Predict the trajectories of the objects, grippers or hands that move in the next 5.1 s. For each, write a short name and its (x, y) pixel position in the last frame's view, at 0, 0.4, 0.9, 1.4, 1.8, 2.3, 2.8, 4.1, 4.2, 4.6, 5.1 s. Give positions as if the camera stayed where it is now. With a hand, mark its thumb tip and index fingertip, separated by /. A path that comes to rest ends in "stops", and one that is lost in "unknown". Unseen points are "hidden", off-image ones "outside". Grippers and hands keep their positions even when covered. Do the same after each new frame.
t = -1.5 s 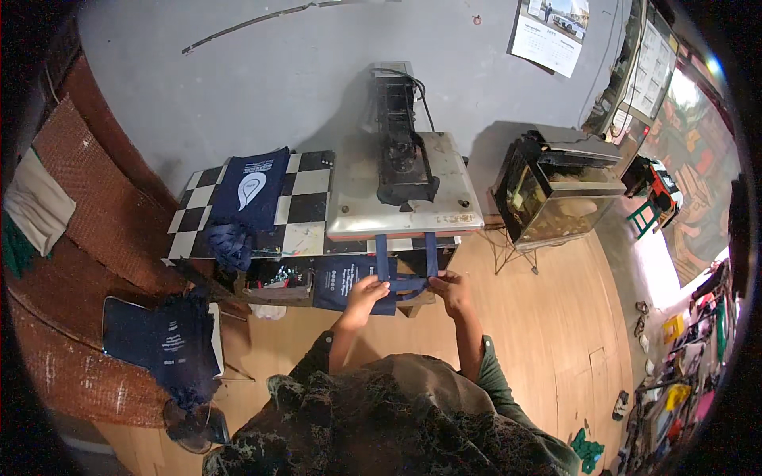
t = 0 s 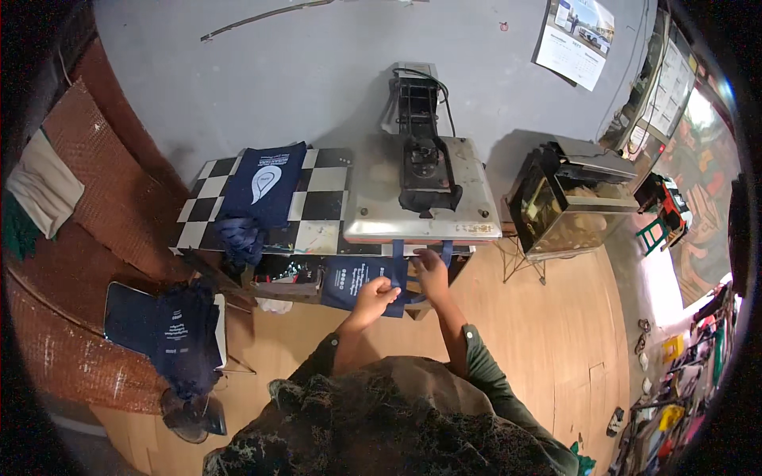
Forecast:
navy tote bag with straps: (411, 283) (401, 270) (402, 258) (404, 253) (406, 255) (407, 258) (408, 260) (410, 265) (410, 265) (415, 263) (418, 275)
left hand: (398, 290)/(392, 289) (398, 292)/(392, 289) (387, 261)/(397, 249) (394, 256)/(401, 249) (402, 260)/(405, 251) (399, 256)/(397, 251) (399, 261)/(397, 255) (408, 268)/(404, 262) (407, 267)/(403, 262) (407, 266)/(405, 259) (409, 276)/(411, 272)
right hand: (417, 260)/(416, 254) (397, 240)/(392, 242) (401, 257)/(398, 262) (414, 262)/(418, 258) (414, 261)/(415, 257) (417, 260)/(422, 258) (415, 266)/(420, 262) (417, 270)/(418, 263) (418, 271)/(419, 265) (427, 267)/(426, 263) (430, 279)/(427, 274)

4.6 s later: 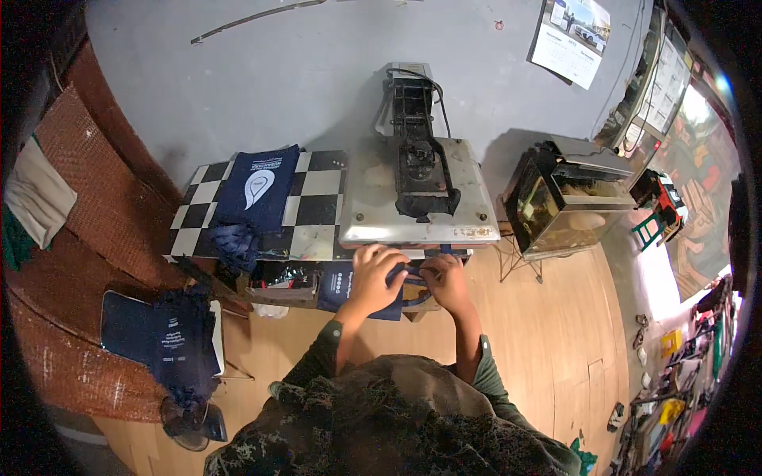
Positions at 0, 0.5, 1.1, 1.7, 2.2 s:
navy tote bag with straps: (413, 269) (416, 281) (432, 285) (440, 277) (444, 281)
left hand: (405, 272)/(403, 265) (407, 282)/(409, 278) (417, 298)/(419, 293) (419, 273)/(419, 264) (414, 217)/(418, 190)
right hand: (425, 272)/(424, 268) (428, 284)/(424, 278) (447, 278)/(442, 268) (456, 263)/(451, 245) (433, 220)/(428, 193)

